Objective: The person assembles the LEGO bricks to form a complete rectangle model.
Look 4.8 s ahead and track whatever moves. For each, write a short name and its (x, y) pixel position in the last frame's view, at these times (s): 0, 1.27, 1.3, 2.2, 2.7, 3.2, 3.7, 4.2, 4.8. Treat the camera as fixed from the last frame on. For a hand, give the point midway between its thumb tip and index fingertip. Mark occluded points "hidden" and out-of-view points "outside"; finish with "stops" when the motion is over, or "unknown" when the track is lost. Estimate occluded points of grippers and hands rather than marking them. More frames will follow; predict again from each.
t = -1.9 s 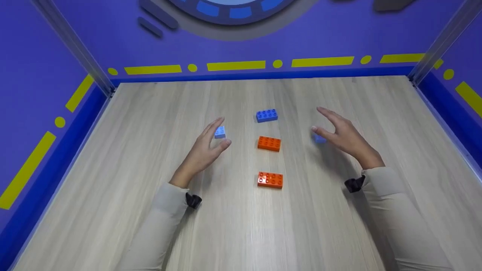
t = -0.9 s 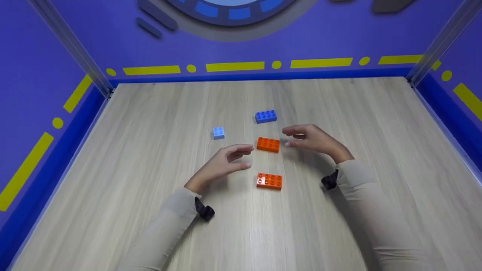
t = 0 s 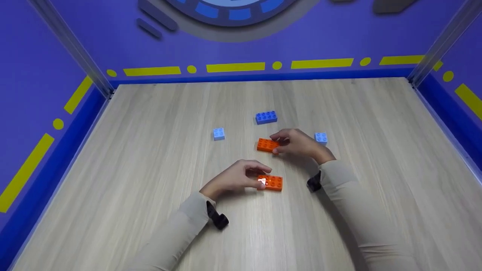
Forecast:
orange 2x4 brick: (270, 183) (266, 179) (265, 179) (260, 173) (258, 170) (256, 167) (257, 165) stops
orange 2x4 brick: (268, 145) (270, 148) (270, 148) (275, 153) (278, 156) (280, 157) (281, 160) stops
left hand: (271, 181) (268, 181) (268, 181) (262, 174) (259, 171) (259, 169) (259, 167) stops
right hand: (274, 148) (275, 153) (275, 153) (280, 157) (284, 159) (286, 161) (287, 164) stops

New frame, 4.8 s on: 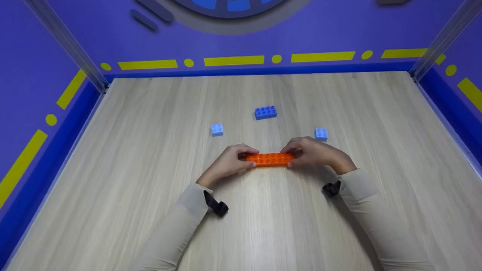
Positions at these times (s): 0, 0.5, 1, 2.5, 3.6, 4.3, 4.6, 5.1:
dark blue 2x4 brick: (265, 112) (265, 112) (265, 112) (265, 112) (265, 113) (266, 113) (267, 116) (271, 121)
right hand: (288, 163) (288, 164) (287, 164) (282, 131) (273, 117) (272, 116) (272, 119) (274, 125)

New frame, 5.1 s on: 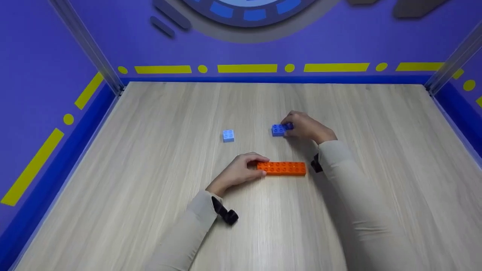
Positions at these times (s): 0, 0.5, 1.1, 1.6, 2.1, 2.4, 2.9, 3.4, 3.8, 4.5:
dark blue 2x4 brick: (282, 129) (286, 133) (287, 138) (289, 141) (289, 144) (288, 147) (287, 152) (285, 156) (284, 159) (282, 162)
right hand: (285, 134) (288, 138) (290, 142) (291, 146) (292, 149) (292, 151) (290, 156) (288, 160) (287, 163) (286, 166)

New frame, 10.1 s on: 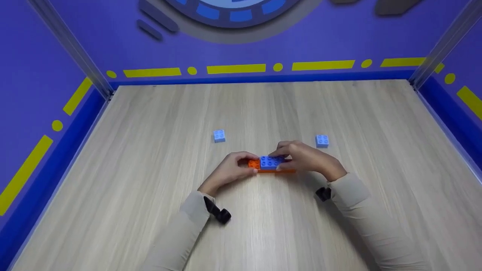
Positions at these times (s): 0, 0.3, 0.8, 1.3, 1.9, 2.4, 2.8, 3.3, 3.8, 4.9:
light blue 2x2 brick: (219, 135) (219, 135) (219, 135) (219, 135) (220, 136) (221, 140) (224, 143) (224, 144) (225, 145) (234, 145)
left hand: (261, 167) (262, 166) (254, 153) (232, 136) (224, 138) (224, 144) (226, 147) (227, 148) (227, 148) (236, 149)

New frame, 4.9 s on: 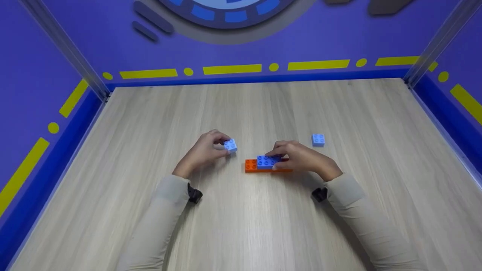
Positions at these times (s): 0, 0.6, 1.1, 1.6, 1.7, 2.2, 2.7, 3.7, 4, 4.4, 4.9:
light blue 2x2 brick: (230, 145) (238, 149) (243, 152) (247, 155) (247, 156) (249, 159) stops
left hand: (233, 150) (240, 152) (245, 155) (250, 159) (250, 159) (252, 162) stops

